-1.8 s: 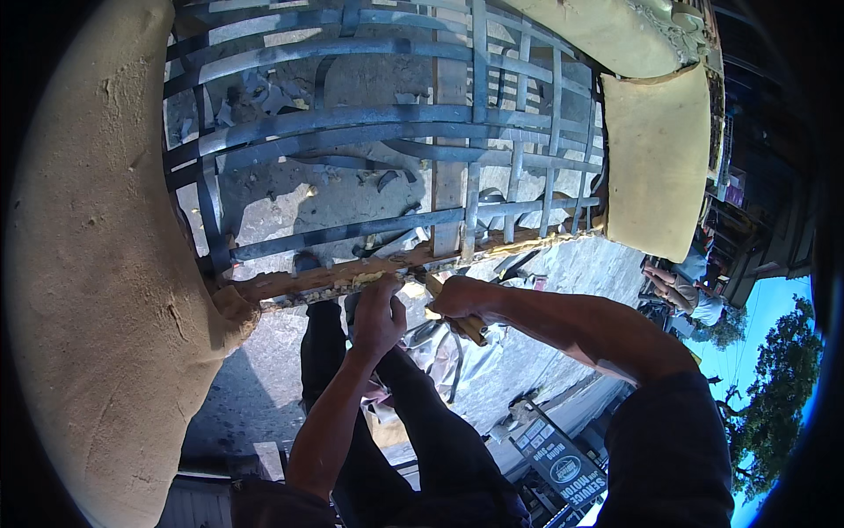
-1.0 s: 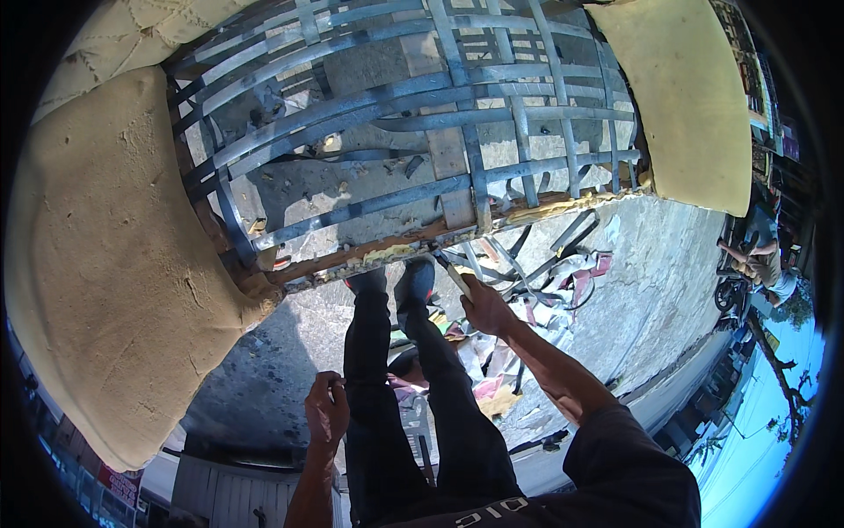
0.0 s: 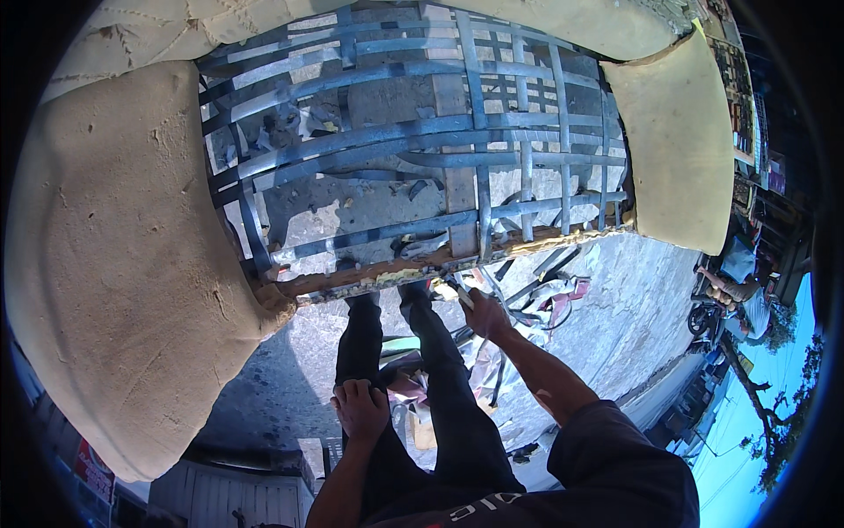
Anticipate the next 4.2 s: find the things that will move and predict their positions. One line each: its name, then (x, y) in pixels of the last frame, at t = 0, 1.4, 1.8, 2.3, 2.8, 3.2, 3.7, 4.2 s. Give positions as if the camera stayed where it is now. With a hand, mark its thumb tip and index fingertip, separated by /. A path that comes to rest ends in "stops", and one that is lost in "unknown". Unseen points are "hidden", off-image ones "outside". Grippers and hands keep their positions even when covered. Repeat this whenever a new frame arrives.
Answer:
yellow-handled pincers: (467, 298) (451, 318) (480, 311) (477, 306) (472, 304) (477, 322) (465, 326) (445, 304)
left hand: (376, 392)/(367, 385) (400, 328)/(396, 325) (431, 289)/(423, 262) (431, 288)/(423, 271) (441, 318)/(435, 313) (451, 323)/(475, 321) (451, 342)/(465, 340) (438, 340)/(449, 341)
right hand: (461, 301)/(470, 299) (453, 326)/(436, 292) (470, 314)/(450, 286) (462, 299)/(452, 291) (443, 294)/(447, 295) (444, 299)/(459, 307) (437, 306)/(452, 305) (430, 300)/(436, 291)

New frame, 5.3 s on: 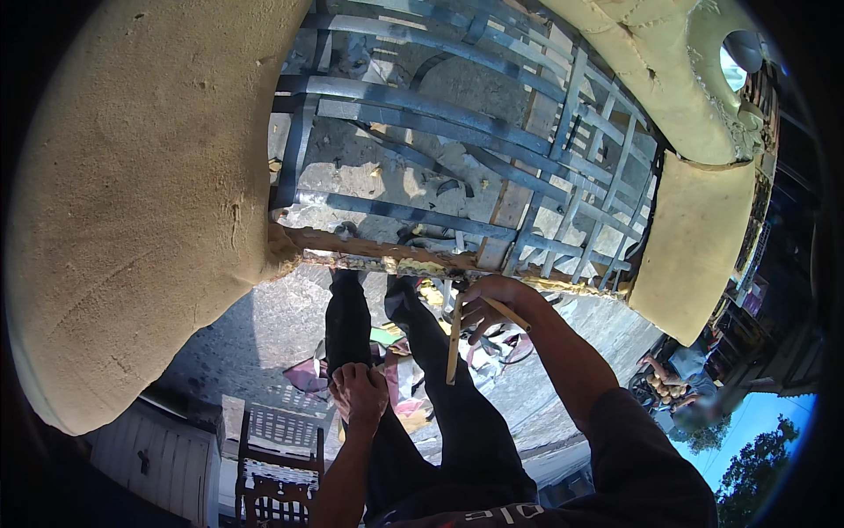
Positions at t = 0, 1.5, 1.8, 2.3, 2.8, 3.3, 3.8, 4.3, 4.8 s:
yellow-handled pincers: (472, 317) (466, 302) (482, 364) (483, 331) (469, 314) (438, 295) (428, 322) stops
screwdriver with red and black handle: hidden hidden hidden hidden hidden hidden (488, 241) (446, 285) (432, 252)
small grey fabric scrap: hidden hidden hidden hidden hidden hidden (491, 237) (453, 280) (430, 254)
left hand: (372, 372)/(364, 372) (367, 371)/(357, 372) (366, 368)/(357, 369) (366, 364)/(359, 368) (350, 366)/(342, 368) (355, 336)/(351, 325) (388, 318)/(392, 302) (448, 339)/(472, 325) (442, 322)/(445, 296)
right hand: (460, 293)/(457, 301) (445, 308)/(450, 285) (458, 361)/(460, 331) (468, 316)/(462, 313) (445, 308)/(458, 298) (408, 293)/(418, 285) (483, 253)/(491, 249) (468, 338)/(471, 321) (422, 295)/(429, 286)

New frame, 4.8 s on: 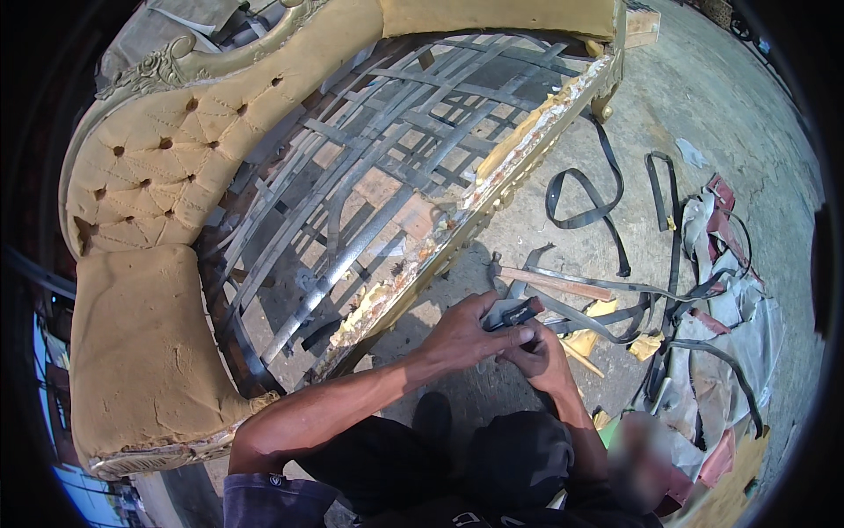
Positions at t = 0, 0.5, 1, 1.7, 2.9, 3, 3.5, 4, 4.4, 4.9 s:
claw hammer with wooden handle: (543, 281) (543, 281) (540, 277) (603, 288) (562, 369) (601, 379) (596, 373) (595, 362) (651, 405) (631, 396)
screwdriver with red and black handle: (517, 313) (475, 279) (496, 320) (493, 313) (475, 309) (475, 312) (474, 304) (472, 297) (470, 291) (471, 290)
small grey fabric scrap: (501, 314) (549, 364) hidden hidden hidden (546, 366) stops
left hand: (529, 335)/(513, 314) (501, 283)/(498, 292) (540, 359)/(528, 346) (528, 329)/(518, 310) (517, 325)/(517, 313) (515, 323)/(514, 313) (518, 317)/(517, 305) (518, 310)/(515, 298) (515, 306)/(510, 298) (513, 304)/(503, 292)
right hand: (498, 346)/(497, 330) (564, 357)/(564, 354) (558, 296)/(562, 274) (601, 311)/(600, 297) (537, 383)/(540, 393) (544, 383)/(544, 397) (547, 378)/(547, 392) (559, 369)/(558, 383) (574, 372)/(567, 396) (553, 369)/(552, 382)

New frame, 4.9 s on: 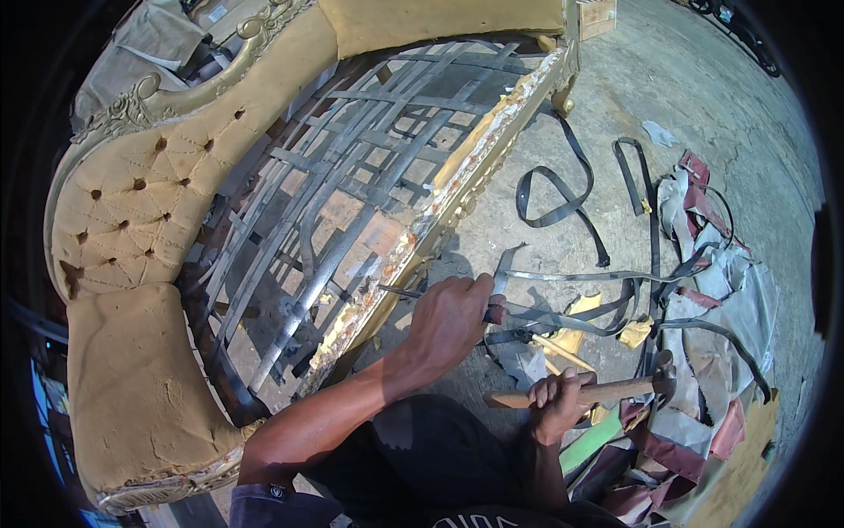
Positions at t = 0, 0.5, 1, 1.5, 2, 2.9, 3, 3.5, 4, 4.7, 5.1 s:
claw hammer with wooden handle: (607, 392) (568, 354) (563, 339) (582, 362) (583, 357) (535, 395) (551, 395) (523, 390) (511, 396) (595, 442) (515, 383)
screwdriver with red and black handle: (448, 302) (436, 325) (451, 357) (447, 351) (444, 349) (446, 326) (438, 331) (438, 328) (436, 330) (436, 321) (431, 322)
left hand: (486, 312)/(474, 302) (479, 329)/(465, 327) (499, 385)/(466, 382) (496, 371)/(475, 364) (488, 373)/(476, 360) (486, 349)/(483, 332) (481, 351)/(479, 333) (483, 347)/(475, 335) (473, 349)/(471, 339) (471, 346)/(466, 337) (467, 341)/(464, 331)
right hand: (537, 371)/(539, 384) (533, 360)/(537, 376) (525, 354)/(532, 373) (546, 368)/(550, 385) (548, 363)/(554, 381) (527, 395)/(527, 410) (524, 394)/(527, 414) (503, 394)/(505, 406) (498, 397)/(503, 414) (538, 411)/(533, 428) (507, 393)/(507, 408)

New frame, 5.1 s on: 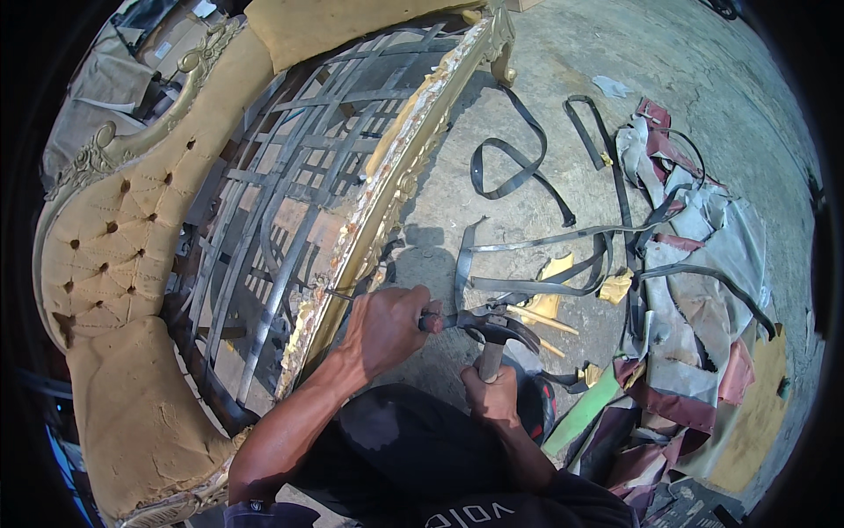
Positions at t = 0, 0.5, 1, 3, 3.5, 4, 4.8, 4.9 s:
claw hammer with wooden handle: (491, 360) (487, 367) (498, 370) (608, 364) (519, 343) (525, 339) (539, 334) (569, 352)
left hand: (428, 323)/(423, 313) (439, 317)/(425, 310) (442, 318)/(425, 313) (427, 294)/(415, 287) (435, 324)/(426, 311) (437, 334)/(431, 329) (433, 307)/(424, 308) (436, 298)/(429, 295)
right hand: (484, 372)/(486, 387) (472, 370)/(481, 391) (485, 369)/(489, 386) (578, 356)/(557, 352) (492, 346)/(501, 359) (493, 340)/(502, 350) (538, 343)/(520, 350) (572, 361)/(542, 352)

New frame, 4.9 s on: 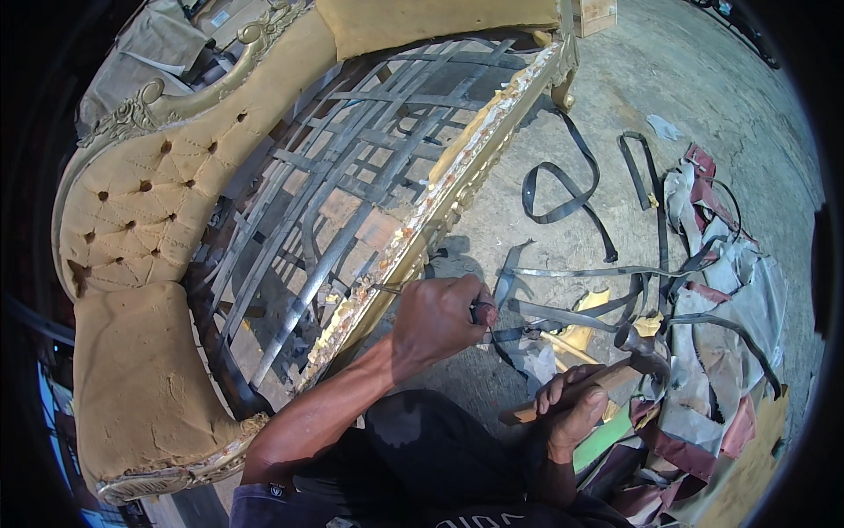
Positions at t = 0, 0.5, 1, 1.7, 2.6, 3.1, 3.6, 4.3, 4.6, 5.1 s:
claw hammer with wooden handle: (600, 381) (532, 356) (607, 387) (596, 370) (563, 350) (591, 362) (589, 351) (565, 360) (561, 355) (585, 364)
screwdriver with red and black handle: (440, 302) (441, 293) (444, 295) (434, 303) (452, 309) (412, 320) (365, 332) (415, 365) (410, 355) (438, 305)
left hand: (483, 310)/(477, 306) (483, 301)/(475, 293) (482, 305)/(472, 298) (479, 307)/(470, 299) (508, 302)/(486, 304) (450, 295)/(416, 324) (411, 306)/(379, 333) (476, 370)/(436, 386) (476, 364)/(435, 379) (491, 292)/(465, 313)
right hand: (603, 390)/(573, 377) (557, 374)/(539, 376) (591, 379)/(556, 376) (583, 380)/(559, 376) (542, 351)/(539, 354) (569, 370)/(571, 377) (568, 361)/(574, 361) (549, 375)/(562, 378) (545, 370)/(558, 372) (570, 379)/(562, 376)

